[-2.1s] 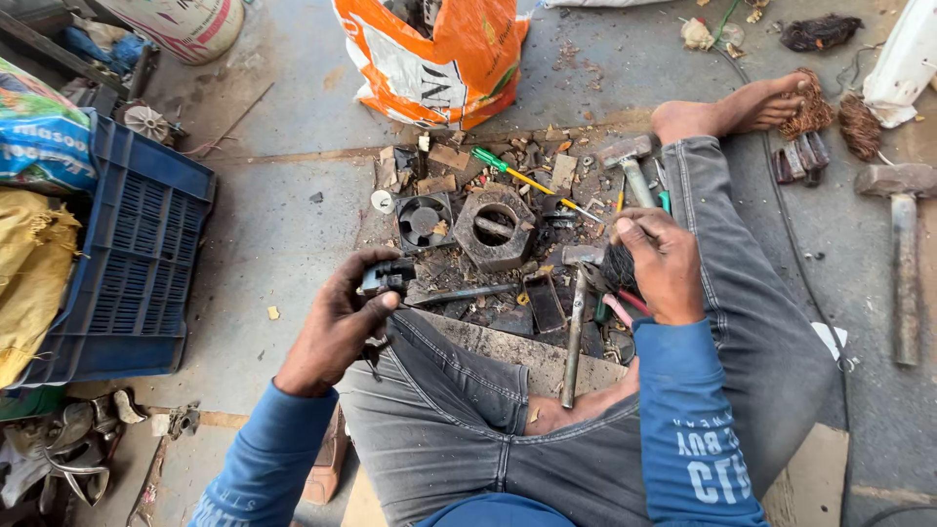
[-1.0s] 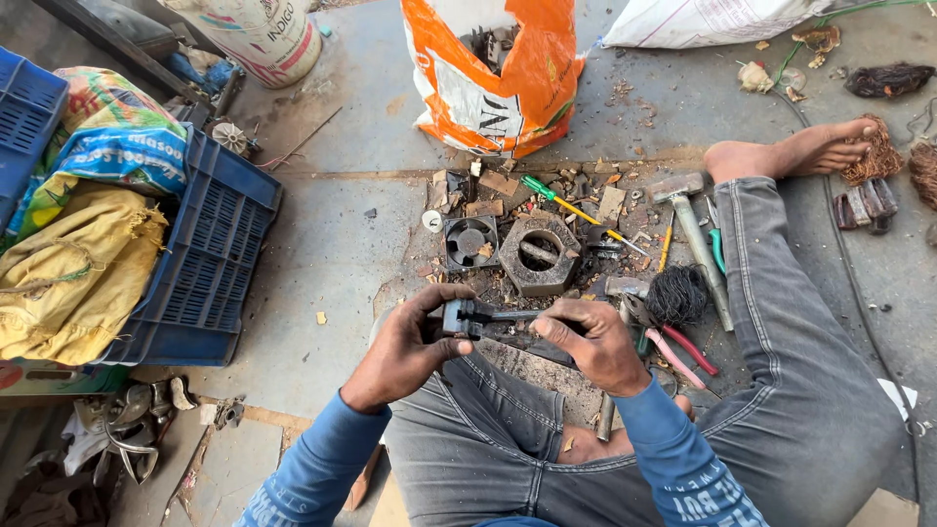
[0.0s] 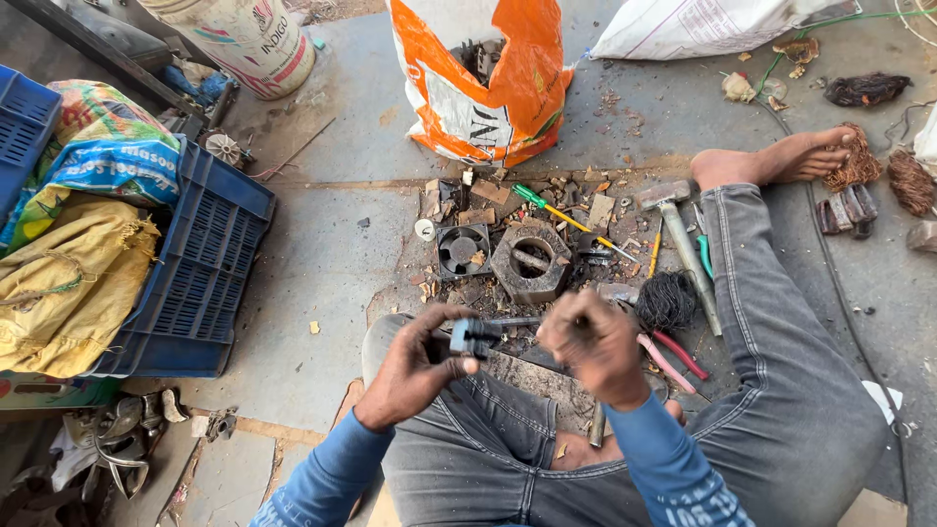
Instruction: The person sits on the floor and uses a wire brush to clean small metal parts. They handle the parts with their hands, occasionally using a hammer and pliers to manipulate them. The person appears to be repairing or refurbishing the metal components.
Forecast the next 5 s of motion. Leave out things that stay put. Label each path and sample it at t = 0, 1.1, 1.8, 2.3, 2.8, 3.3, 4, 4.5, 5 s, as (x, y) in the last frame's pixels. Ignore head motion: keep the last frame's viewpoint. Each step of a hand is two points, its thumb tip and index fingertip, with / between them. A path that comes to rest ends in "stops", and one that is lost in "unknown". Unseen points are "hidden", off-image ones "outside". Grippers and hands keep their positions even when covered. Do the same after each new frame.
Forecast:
small black metal motor part with wire coil: (471, 338) (510, 355) (477, 342) (493, 320) (499, 323) (505, 323) (508, 327) (494, 321) (497, 316)
left hand: (481, 367)/(478, 315) (493, 345)/(505, 339) (469, 325)/(471, 328) (481, 313)/(483, 318) (488, 319)/(497, 327) (497, 321)/(519, 336) (498, 321)/(495, 300) (489, 297)/(495, 286) (484, 316)/(501, 320)
right hand: (563, 328)/(565, 313) (518, 382)/(523, 342) (505, 350)/(523, 334) (497, 336)/(503, 321) (506, 331)/(518, 327) (529, 321)/(532, 318) (505, 337)/(514, 317) (502, 333)/(513, 325) (503, 324)/(511, 319)

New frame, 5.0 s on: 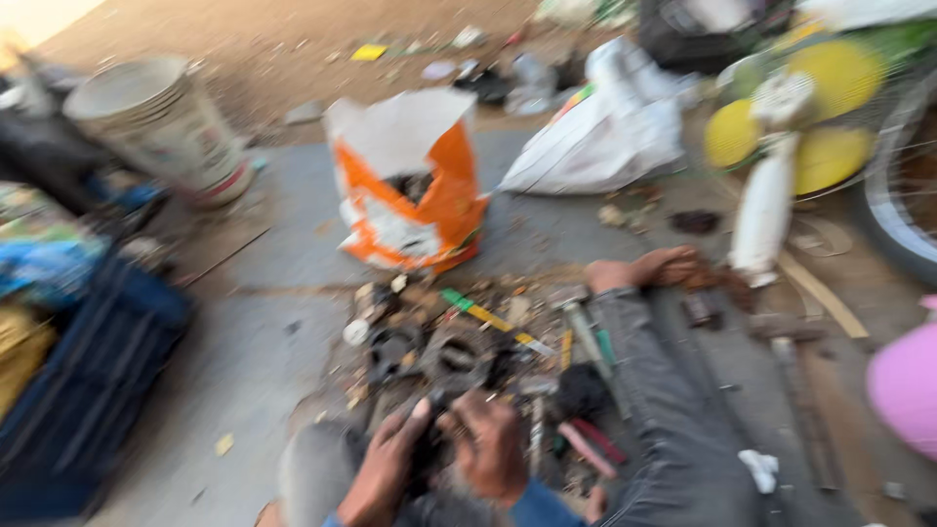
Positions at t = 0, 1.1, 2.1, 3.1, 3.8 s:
small black metal motor part with wire coil: (436, 413) (426, 407) (429, 418) (431, 406) (329, 377)
left hand: (423, 415)/(439, 419) (405, 396)/(434, 411) (415, 387)/(426, 399) (429, 379)/(436, 381) (307, 353)/(329, 365)
right hand: (443, 418)/(450, 413) (448, 415)/(447, 405) (447, 414)/(456, 414) (443, 407)/(447, 396) (517, 364)/(495, 371)

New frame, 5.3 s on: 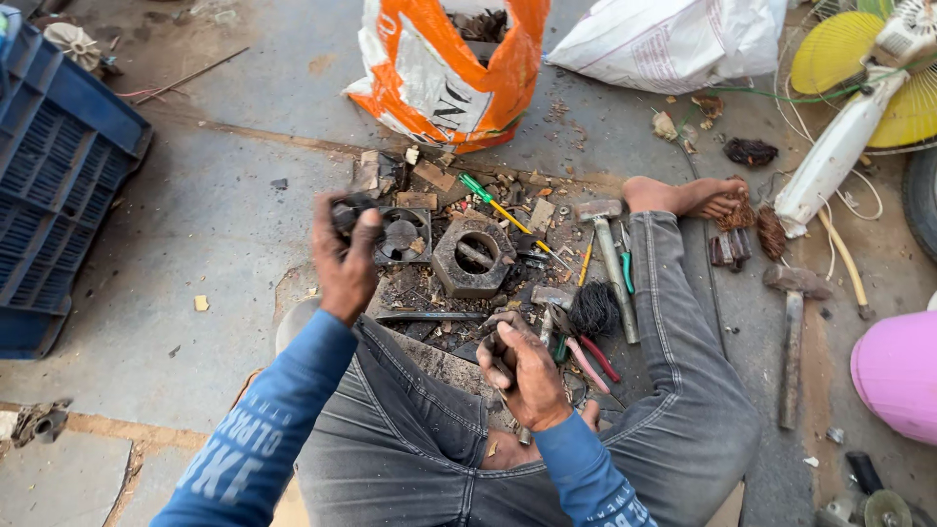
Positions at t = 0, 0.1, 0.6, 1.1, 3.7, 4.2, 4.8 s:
small black metal motor part with wire coil: (348, 220) (354, 216) (369, 205) (346, 171) hidden hidden hidden
left hand: (374, 211)/(362, 205) (375, 205)/(360, 202) (390, 195)/(368, 194) (364, 167)/(345, 169) unknown
right hand: (508, 325)/(497, 327) (504, 327)/(490, 325) (471, 332)/(464, 345) (440, 362)/(421, 359) unknown

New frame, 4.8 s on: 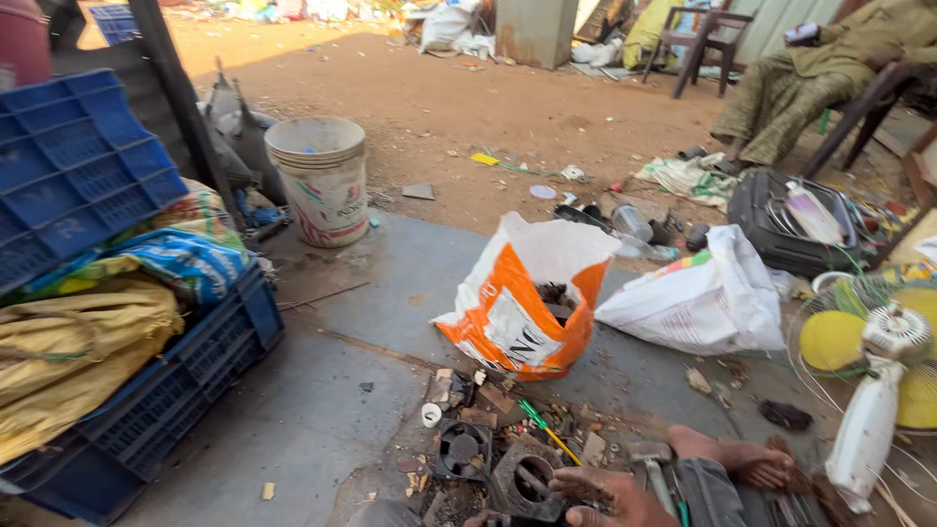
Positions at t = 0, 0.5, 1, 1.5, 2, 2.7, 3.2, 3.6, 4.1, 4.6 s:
left hand: (531, 474)/(518, 461) outside/(592, 513) outside outside outside outside outside outside outside outside
right hand: (568, 504)/(551, 469) outside outside outside outside outside outside outside outside outside

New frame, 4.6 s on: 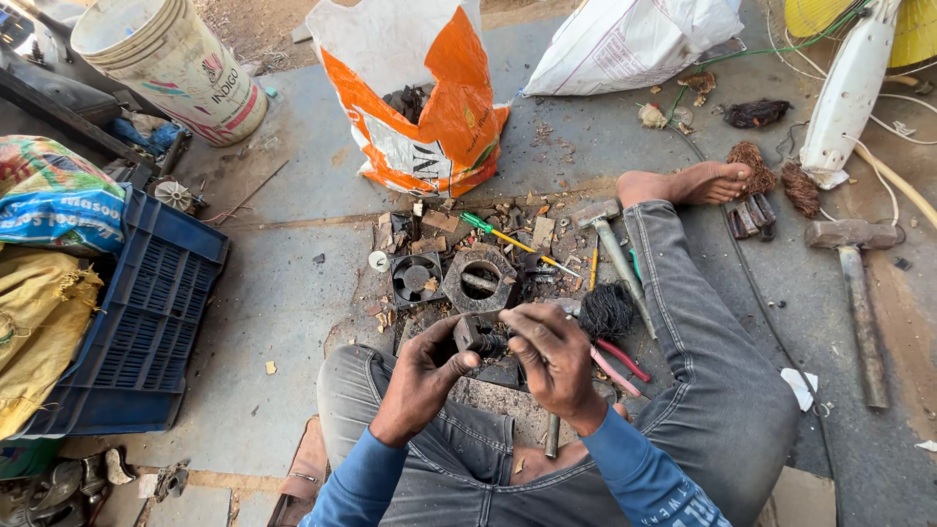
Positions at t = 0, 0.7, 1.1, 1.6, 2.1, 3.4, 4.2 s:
small black metal motor part with wire coil: (477, 338) (482, 350) (468, 339) (501, 317) (511, 308) (431, 366) (461, 354)
left hand: (479, 357)/(477, 320) (479, 357)/(488, 336) (469, 362)/(462, 323) outside outside (416, 347)/(427, 337) (457, 365)/(448, 334)
right hand: (510, 338)/(504, 316) (492, 374)/(507, 364) (477, 352)/(473, 319) (495, 307)/(473, 286) (505, 295)/(488, 275) (521, 333)/(518, 329) (511, 354)/(506, 323)

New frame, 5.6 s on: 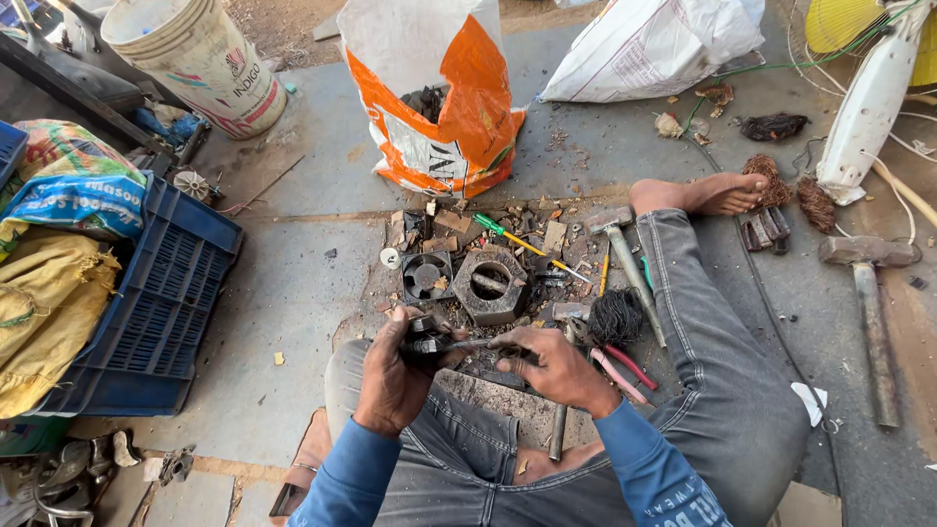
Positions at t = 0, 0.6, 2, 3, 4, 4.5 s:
small black metal motor part with wire coil: (426, 340) (479, 354) (481, 344) (485, 317) (505, 327) (490, 323)
left hand: (393, 315)/(420, 322) (508, 372)/(504, 310) (507, 352)/(498, 340) (506, 313)/(501, 305) (522, 325)/(523, 325) (520, 325)/(512, 313)
right hand: (499, 369)/(493, 341) (524, 343)/(518, 324) (525, 345)/(519, 347) (516, 313)/(523, 302) (541, 300)/(533, 292) (514, 312)/(519, 297)

